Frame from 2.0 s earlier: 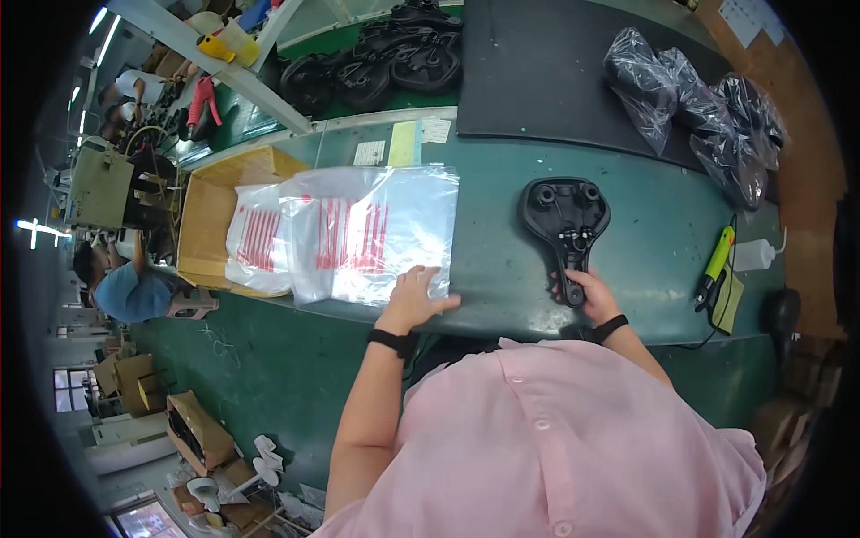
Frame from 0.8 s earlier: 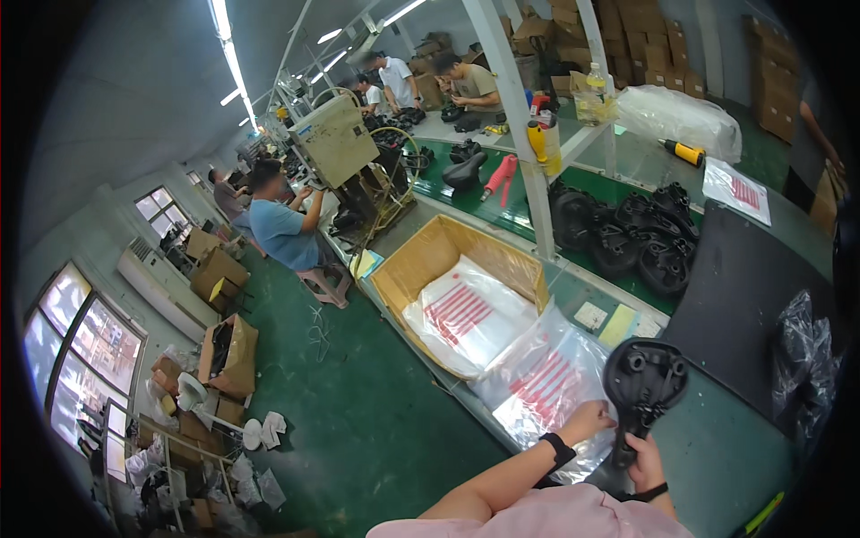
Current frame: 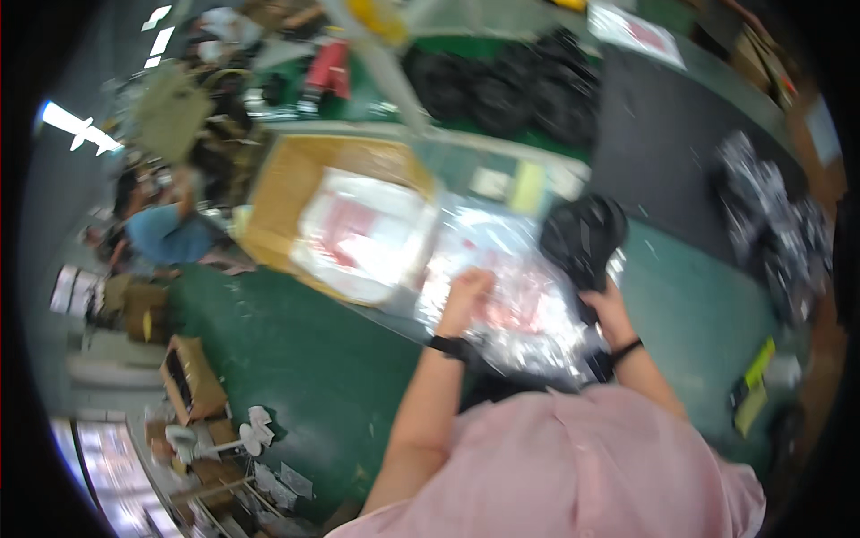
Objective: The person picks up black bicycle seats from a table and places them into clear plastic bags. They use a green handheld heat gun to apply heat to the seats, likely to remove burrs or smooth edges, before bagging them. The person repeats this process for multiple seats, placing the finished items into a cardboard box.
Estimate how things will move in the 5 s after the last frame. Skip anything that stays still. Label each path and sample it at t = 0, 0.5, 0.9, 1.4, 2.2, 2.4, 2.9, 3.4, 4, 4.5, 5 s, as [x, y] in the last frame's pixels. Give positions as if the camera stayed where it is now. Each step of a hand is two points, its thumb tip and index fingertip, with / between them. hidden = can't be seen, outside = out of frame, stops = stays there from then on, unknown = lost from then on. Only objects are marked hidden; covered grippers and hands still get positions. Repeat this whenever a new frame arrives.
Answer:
black bicycle seat: [583, 242] [562, 249] [616, 239] [552, 283] [748, 246] [758, 231] [774, 209] stops
black bicycle seat: [562, 105] [562, 105] [562, 105] [562, 105] [562, 105] [562, 105] [576, 121] [662, 271] [680, 304] [609, 274] [571, 304]
clear plastic bag with red print: [517, 303] [538, 305] [547, 316] [581, 291] [746, 250] [757, 235] [774, 209] stops
clear plastic bag with red print: hidden hidden hidden hidden [537, 289] [537, 289] [537, 289] [537, 289] [530, 288] [537, 293] [562, 297]
left hand: [490, 280]/[490, 282] [523, 300]/[518, 302] [497, 301]/[495, 305] [552, 323]/[562, 313] [561, 160]/[555, 164] [544, 128]/[530, 139] [545, 149]/[540, 145] [575, 243]/[565, 224] [588, 285]/[580, 282] [545, 267]/[548, 272] [577, 269]/[576, 277]
right hand: [581, 297]/[585, 269] [560, 304]/[559, 284] [603, 308]/[614, 276] [572, 337]/[571, 310] [725, 269]/[726, 263] [753, 231]/[744, 233] [749, 211]/[750, 211] [692, 327]/[678, 314] [663, 347]/[657, 337] [628, 339]/[638, 306] [607, 344]/[606, 318]

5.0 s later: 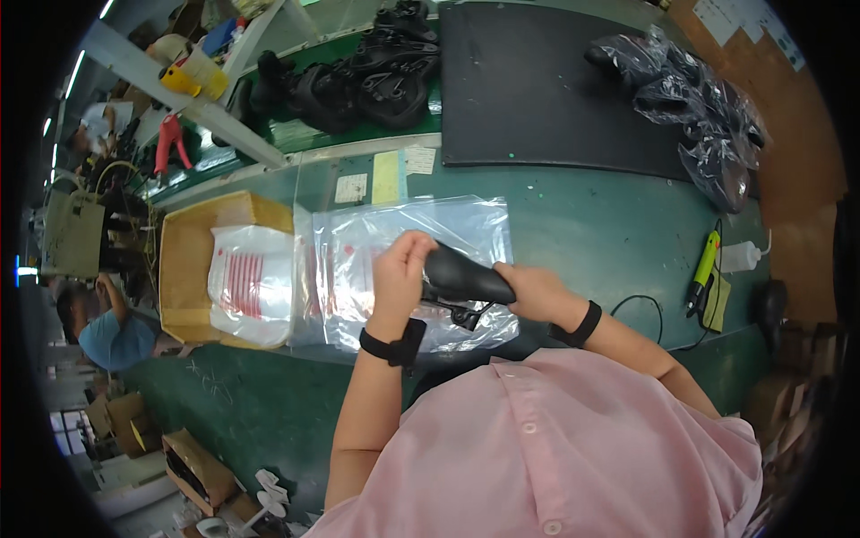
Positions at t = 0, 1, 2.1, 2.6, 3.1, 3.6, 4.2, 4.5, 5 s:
black bicycle seat: [460, 277] [653, 117] [694, 108] stops
black bicycle seat: [395, 91] [395, 91] [483, 119] [572, 243] [572, 249] [547, 230] [586, 253] [522, 217] [446, 216]
clear plastic bag with red print: [430, 280] [652, 120] [697, 108] stops
clear plastic bag with red print: hidden [426, 293] [426, 293] [401, 246] [399, 241] [404, 247] [401, 252] [404, 252] [420, 247]
left hand: [430, 248]/[435, 255] [446, 294]/[439, 262] [406, 263]/[393, 236] [482, 256]/[474, 245] [474, 257]/[470, 242] [469, 262]/[458, 251] [452, 260]/[444, 272] [453, 262]/[456, 264] [442, 271]/[445, 271]
right hand: [511, 303]/[498, 278] [645, 126]/[636, 123] [542, 170]/[551, 134] [566, 293]/[575, 276] [567, 292]/[567, 283] [557, 288]/[556, 267] [582, 294]/[579, 290] [532, 281]/[521, 269] [472, 263]/[471, 246]

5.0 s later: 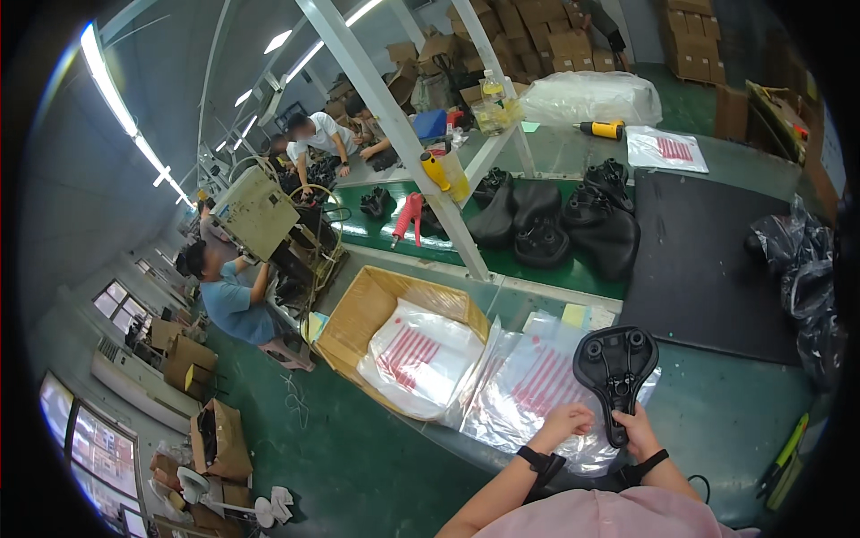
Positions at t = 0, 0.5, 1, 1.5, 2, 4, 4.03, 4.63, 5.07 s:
black bicycle seat: [615, 371] [636, 373] [631, 379] [660, 373] [597, 422] hidden hidden [787, 330] [787, 330]
black bicycle seat: [607, 239] [607, 239] [607, 239] [607, 239] [607, 239] [610, 234] [611, 234] [678, 404] [723, 403]
clear plastic bag with red print: [564, 390] [553, 398] [540, 395] [560, 402] [567, 406] hidden hidden [786, 338] [786, 338]
left hand: [588, 415]/[590, 416] [605, 421]/[603, 424] [599, 425]/[593, 424] [536, 399]/[540, 401] [583, 398]/[588, 395] [565, 443]/[573, 424] [564, 444]/[573, 425] [654, 438]/[651, 400] [688, 433]/[691, 414]
right hand: [614, 416]/[618, 402] [621, 420]/[628, 407] [628, 426]/[622, 415] [647, 416]/[656, 402] [631, 451]/[638, 426] [620, 236]/[637, 236] [621, 238]/[639, 236] [716, 401]/[714, 375] [697, 447]/[706, 423]

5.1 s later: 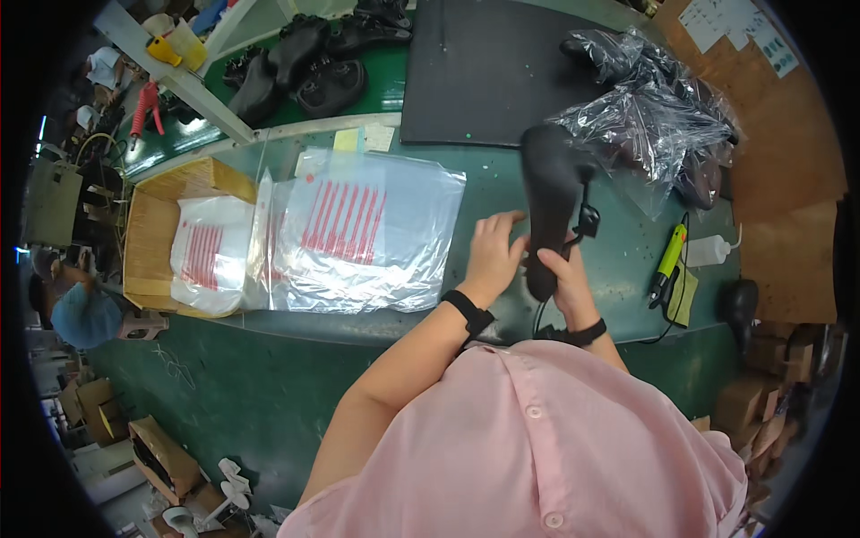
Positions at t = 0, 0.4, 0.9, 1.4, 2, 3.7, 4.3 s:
black bicycle seat: [554, 195] [537, 224] [505, 201] [428, 198] [394, 204] [438, 204] [484, 195]
clear plastic bag with red print: [370, 229] [364, 222] [364, 226] [369, 244] [370, 254] [378, 246] [392, 254]
left hand: [523, 240]/[519, 216] [425, 244]/[421, 237] [407, 232]/[408, 240] [367, 244]/[363, 252] [409, 266]/[403, 267] [412, 262]/[413, 267] [302, 249]/[308, 243]
right hand: [541, 253]/[544, 225] [530, 267]/[555, 241] [512, 264]/[509, 245] [434, 244]/[439, 232] [418, 266]/[417, 241] [446, 247]/[440, 245] [475, 239]/[480, 228]

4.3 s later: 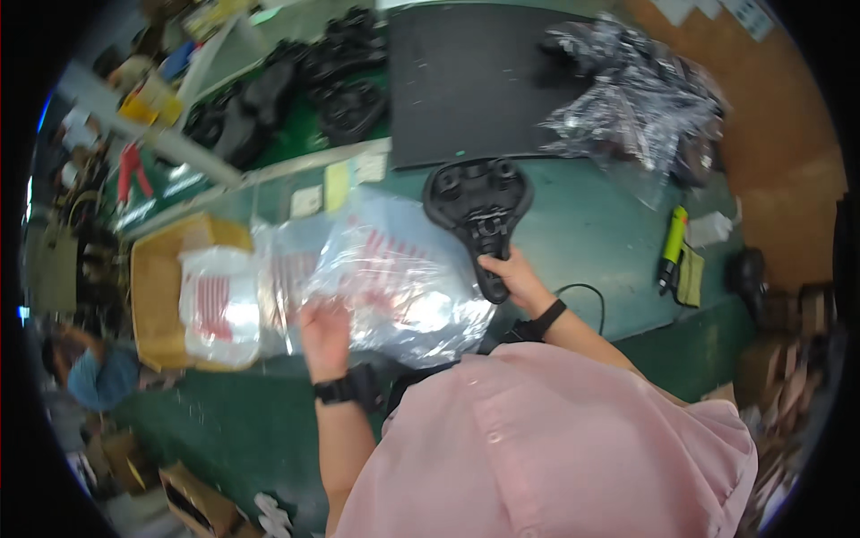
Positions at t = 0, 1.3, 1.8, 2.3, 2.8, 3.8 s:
black bicycle seat: [480, 213] [440, 238] [576, 50] stops
black bicycle seat: [349, 109] [349, 109] [349, 109] [341, 110] [394, 253] [534, 254]
clear plastic bag with red print: [400, 289] [445, 250] [579, 51] stops
left hand: [312, 299]/[316, 293] [489, 341]/[496, 329] [393, 309]/[396, 301] [347, 264]/[350, 257] [368, 278]/[359, 237] [455, 284]/[446, 262]
right hand: [479, 260]/[481, 247] [456, 277]/[462, 262] [523, 63]/[517, 60] [355, 115]/[359, 93] [428, 247]/[446, 188] [545, 289]/[536, 289]

